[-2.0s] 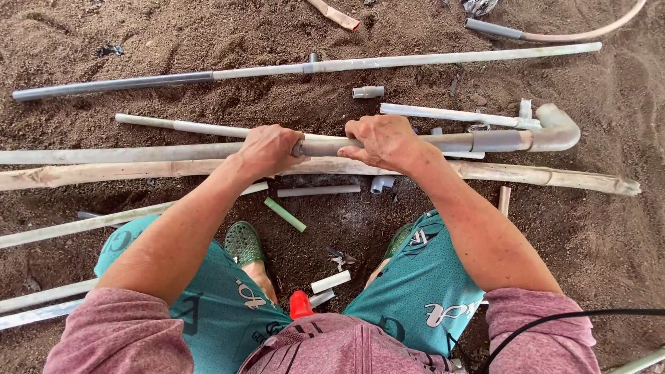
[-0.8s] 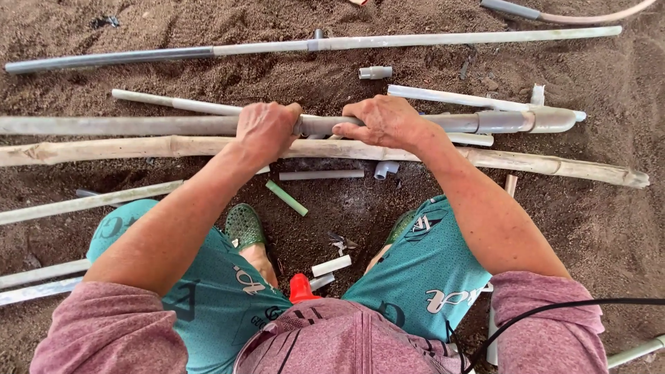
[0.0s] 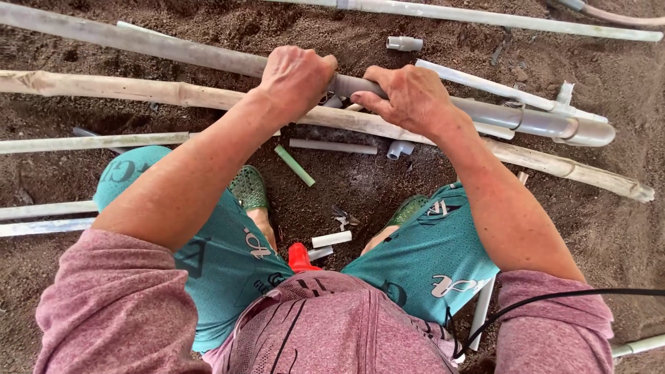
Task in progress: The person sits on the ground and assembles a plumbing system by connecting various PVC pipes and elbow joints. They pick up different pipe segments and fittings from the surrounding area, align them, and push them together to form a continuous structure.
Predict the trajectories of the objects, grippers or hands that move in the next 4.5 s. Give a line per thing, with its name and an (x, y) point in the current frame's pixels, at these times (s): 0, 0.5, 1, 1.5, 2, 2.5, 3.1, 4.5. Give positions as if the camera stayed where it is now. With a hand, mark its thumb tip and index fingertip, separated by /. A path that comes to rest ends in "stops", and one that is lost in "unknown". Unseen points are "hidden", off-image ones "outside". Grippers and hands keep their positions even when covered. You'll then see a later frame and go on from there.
long gray PVC pipe with elbow fittings: (335, 83) (333, 83) (333, 81) (322, 88) (332, 89) (338, 82) (336, 79) (322, 131)
left hand: (323, 78)/(313, 75) (332, 95)/(321, 85) (329, 93)/(323, 80) (316, 105)/(308, 97) (322, 94)/(318, 81) (352, 96)/(322, 78) (350, 93)/(322, 74) (339, 136)/(330, 124)
right hand: (356, 94)/(380, 89) (357, 92)/(385, 79) (359, 90)/(384, 79) (347, 99)/(374, 88) (352, 100)/(378, 95) (388, 92)/(402, 64) (376, 91)/(396, 65) (528, 19)/(536, 13)

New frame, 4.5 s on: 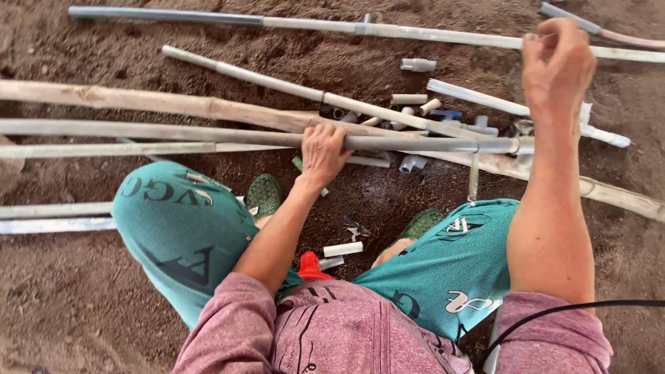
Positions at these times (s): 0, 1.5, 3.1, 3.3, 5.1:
long gray PVC pipe with elbow fittings: (332, 141) (336, 142) (334, 125) (336, 121) (341, 115)
left hand: (349, 147)/(340, 135) (354, 149)/(346, 137) (378, 133)/(363, 124) (383, 135)/(366, 126) (388, 119)/(373, 103)
right hand: (532, 36)/(539, 30) (587, 89)/(576, 94) outside/(652, 48) outside/(653, 52) unknown

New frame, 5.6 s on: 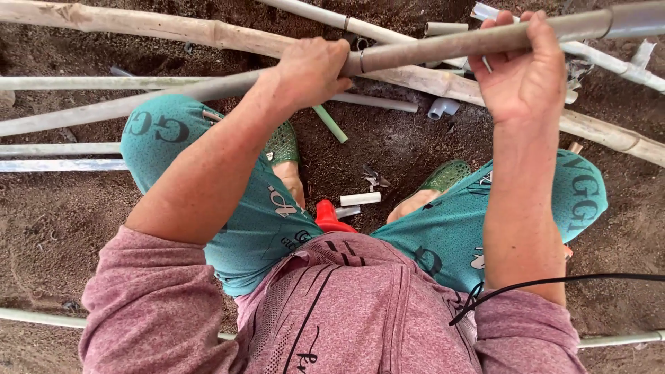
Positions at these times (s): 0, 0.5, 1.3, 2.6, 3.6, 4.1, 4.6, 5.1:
long gray PVC pipe with elbow fittings: (359, 62) (314, 45) (244, 111) (223, 121) (213, 134) (222, 125) (209, 119) (206, 118)
left hand: (345, 86)/(333, 67) (296, 68)/(277, 50) (272, 95)/(268, 78) (317, 107)/(297, 102) (405, 109)/(410, 93) (399, 104)/(394, 89) (393, 96)/(383, 77) (339, 102)/(336, 96)
right hand: (536, 15)/(532, 13) (474, 8)/(461, 16) (331, 81)/(326, 83) (464, 16)/(465, 16) outside/(462, 12) outside/(456, 8) outside/(450, 4) outside

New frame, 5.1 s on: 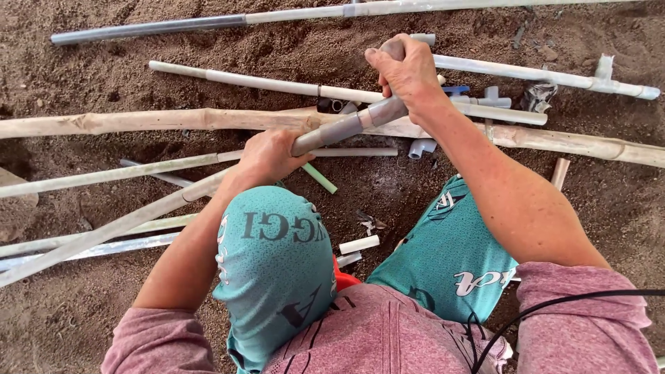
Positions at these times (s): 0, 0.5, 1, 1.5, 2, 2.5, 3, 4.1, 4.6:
long gray PVC pipe with elbow fittings: (185, 195) (187, 196) (186, 202) (187, 202) (189, 204) (185, 208) (184, 210) (152, 129) (175, 103)
left hand: (306, 158)/(303, 152) (312, 163)/(304, 155) (316, 164)/(304, 156) (312, 167)/(302, 164) (314, 172)/(302, 173) (306, 181)/(302, 178) (303, 177)/(295, 171) (314, 103)/(305, 101) (321, 92)/(322, 86)
right hand: (367, 55)/(377, 56) (334, 118)/(345, 58) (363, 133)/(358, 117) (354, 141)/(347, 123) (352, 160)/(354, 144) (353, 157)/(342, 147) (343, 142)/(336, 136) (374, 32)/(384, 27) (390, 77)/(399, 56)

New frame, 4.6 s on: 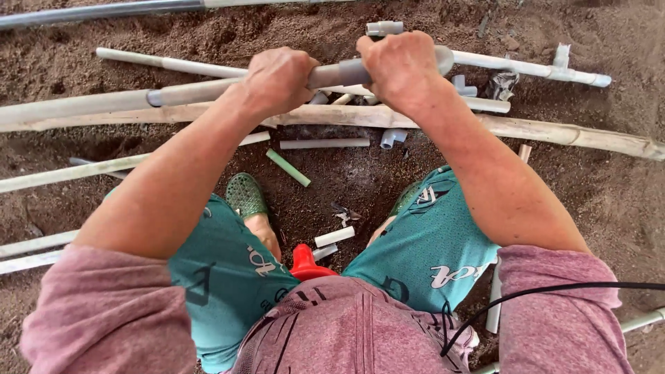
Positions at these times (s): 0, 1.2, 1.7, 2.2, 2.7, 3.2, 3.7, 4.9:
long gray PVC pipe with elbow fittings: (153, 99) (177, 110) (185, 112) (173, 110) (163, 115) (160, 114) (160, 118) (163, 129)
left hand: (308, 90)/(308, 84) (304, 103)/(302, 91) (303, 113)/(306, 104) (301, 103)/(307, 90) (314, 115)/(310, 105) (310, 107)/(308, 97) (312, 109)/(309, 102) (316, 122)/(311, 114)
right hand: (378, 77)/(386, 56) (370, 63)/(359, 57) (366, 74)/(358, 74) (367, 74)/(355, 71) (366, 81)/(355, 71) (365, 82)/(358, 82) (362, 89)/(354, 70) (355, 118)/(356, 97)

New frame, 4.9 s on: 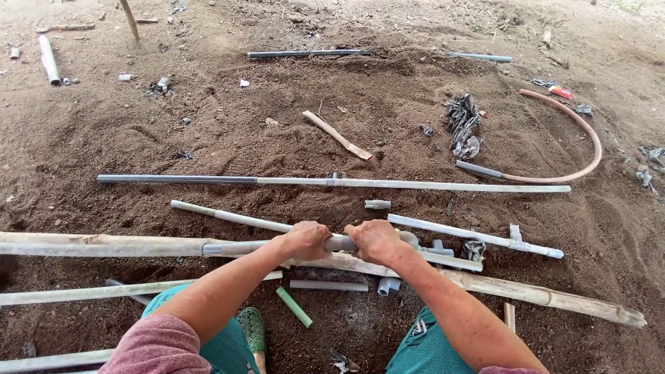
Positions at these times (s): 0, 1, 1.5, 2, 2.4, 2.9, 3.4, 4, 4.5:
left hand: (328, 255)/(324, 249) (317, 258)/(318, 257) (324, 255)/(318, 249) (320, 259)/(318, 258) (334, 258)/(328, 252) (328, 270)/(324, 262) (325, 261)/(321, 254) (334, 257)/(331, 255) (333, 247)/(331, 249)
right hand: (358, 254)/(360, 238) (357, 229)/(344, 216) (356, 247)/(358, 236) (358, 236)/(346, 224) (357, 258)/(357, 243) (357, 253)/(355, 242) (359, 237)/(351, 228) (358, 263)/(362, 249) (363, 247)/(361, 225)

